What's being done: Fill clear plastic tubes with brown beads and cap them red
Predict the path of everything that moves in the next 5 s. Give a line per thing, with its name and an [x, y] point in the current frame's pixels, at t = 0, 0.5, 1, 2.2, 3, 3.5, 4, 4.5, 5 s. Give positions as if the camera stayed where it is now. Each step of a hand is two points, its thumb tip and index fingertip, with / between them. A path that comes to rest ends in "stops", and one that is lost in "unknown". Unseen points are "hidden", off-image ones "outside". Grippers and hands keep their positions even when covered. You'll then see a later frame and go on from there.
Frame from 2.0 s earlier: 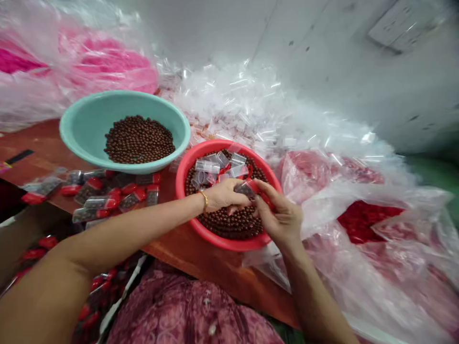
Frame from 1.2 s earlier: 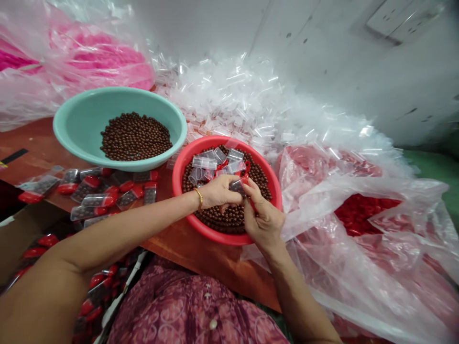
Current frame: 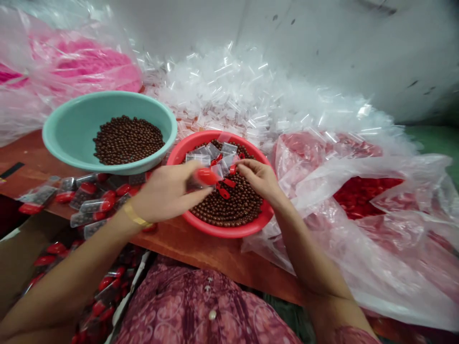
clear plastic tube: [195, 179] [100, 228] hidden hidden [94, 229] stops
red cap: [207, 177] [118, 222] hidden hidden hidden [112, 222] stops
clear plastic tube: hidden hidden hidden [238, 183] [232, 182] [232, 181] [233, 177] [231, 173] [226, 164]
red cap: hidden hidden hidden [253, 154] [246, 161] [248, 169] [256, 162] [265, 154] hidden
left hand: [208, 189]/[202, 183] [88, 225]/[93, 218] [211, 184]/[207, 186] [242, 193]/[240, 182] [243, 182]/[237, 182] [244, 184]/[238, 184] [242, 178]/[238, 179] [245, 177]/[240, 175] [238, 166]/[234, 165]
right hand: [238, 162]/[232, 165] [217, 194]/[224, 188] [230, 184]/[230, 181] [251, 157]/[249, 156] [239, 169]/[236, 166] [238, 176]/[235, 175] [251, 163]/[248, 164] [252, 159]/[250, 162] [244, 172]/[245, 166]

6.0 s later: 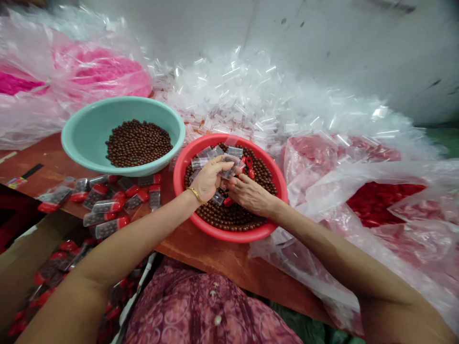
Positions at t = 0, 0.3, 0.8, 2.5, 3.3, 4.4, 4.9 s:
red cap: hidden hidden hidden hidden [270, 164] [271, 165] [284, 167]
left hand: [233, 164]/[235, 162] [238, 176]/[241, 169] [242, 181]/[238, 175] [94, 231]/[96, 231] [218, 185]/[208, 191] [237, 200]/[233, 200] [255, 190]/[252, 180]
right hand: [231, 195]/[231, 196] [249, 173]/[250, 173] [249, 178]/[236, 159] [231, 192]/[232, 195] [261, 166]/[260, 171] [262, 167]/[262, 172] [270, 164]/[273, 167]

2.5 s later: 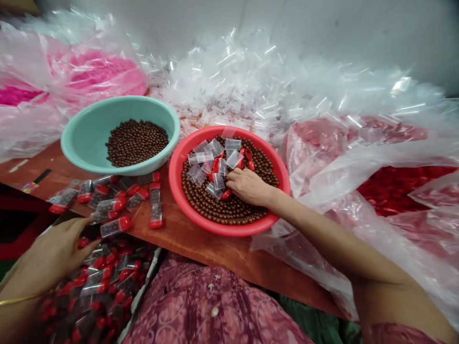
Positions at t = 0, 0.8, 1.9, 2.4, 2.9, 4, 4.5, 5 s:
clear plastic tube: hidden hidden hidden [245, 171] [235, 172] stops
red cap: hidden [269, 154] [269, 155] [283, 156] [273, 164] [261, 164] [242, 162] [240, 164]
left hand: [97, 229]/[100, 229] [216, 180]/[206, 186] [237, 193]/[233, 193] [252, 182]/[250, 173] [247, 180]/[242, 171] [235, 187]/[240, 178] [237, 183]/[240, 177] [234, 185]/[236, 178]
right hand: [230, 186]/[231, 189] [259, 157]/[258, 162] [259, 158]/[260, 163] [267, 154]/[271, 157] [258, 164]/[260, 161] [244, 173]/[249, 169] [248, 172]/[238, 158] [245, 175]/[234, 158]

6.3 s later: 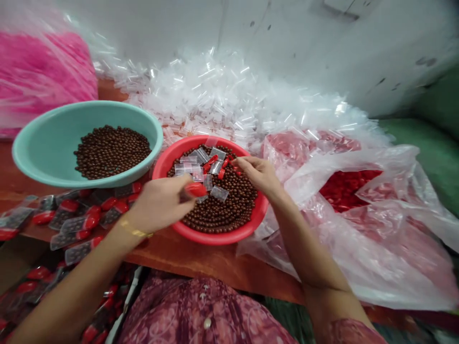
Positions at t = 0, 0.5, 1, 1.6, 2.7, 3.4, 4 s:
clear plastic tube: [219, 194] [219, 194] [224, 198] hidden [225, 183] [222, 188] [220, 190]
red cap: hidden hidden [246, 155] [250, 151] [241, 172] [228, 181] [226, 187]
right hand: [237, 159]/[228, 166] [230, 167]/[232, 166] [240, 163]/[242, 163] [243, 159]/[245, 160] [237, 180]/[229, 175] [236, 192]/[226, 175] [234, 198]/[224, 180]

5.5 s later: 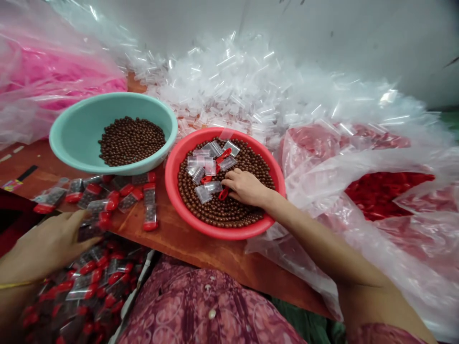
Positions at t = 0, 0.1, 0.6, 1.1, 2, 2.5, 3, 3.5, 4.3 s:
red cap: hidden [108, 208] hidden hidden [101, 216] stops
clear plastic tube: [227, 163] [227, 163] [227, 163] [230, 167] [237, 177] [237, 180] [236, 177] [236, 178] [233, 180]
red cap: [224, 194] [222, 194] [250, 173] [268, 165] [266, 164] [254, 172] [258, 169] [244, 169] [240, 176]
right hand: [229, 191]/[224, 186] [227, 190]/[226, 189] [251, 180]/[247, 179] [265, 174]/[262, 170] [257, 173]/[256, 166] [244, 177]/[241, 173] [258, 166]/[250, 170] [248, 178]/[240, 160] [244, 183]/[233, 171]

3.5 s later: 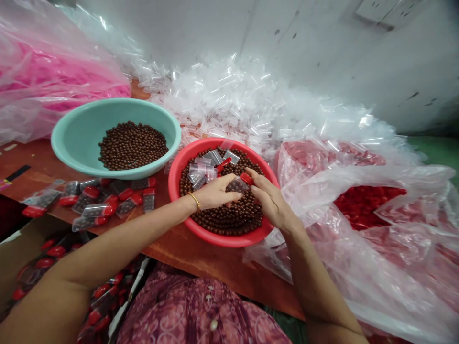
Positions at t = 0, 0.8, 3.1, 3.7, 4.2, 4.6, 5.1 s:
clear plastic tube: hidden hidden [225, 192] [230, 187] [240, 191] [240, 191] [236, 182]
handful of red caps: hidden hidden hidden [250, 161] [261, 174] [253, 167] [253, 167]
red cap: hidden hidden hidden hidden [246, 157] [264, 156] [254, 176]
left hand: [242, 195]/[240, 191] [236, 200]/[234, 196] [206, 202]/[202, 202] [226, 202]/[226, 200] [238, 199]/[242, 193] [241, 201]/[242, 190] [236, 186]/[238, 177]
right hand: [250, 186]/[242, 169] [246, 191]/[235, 180] [372, 192]/[383, 194] [239, 168]/[240, 156] [241, 161]/[239, 159] [253, 159]/[252, 159] [240, 191]/[238, 175]

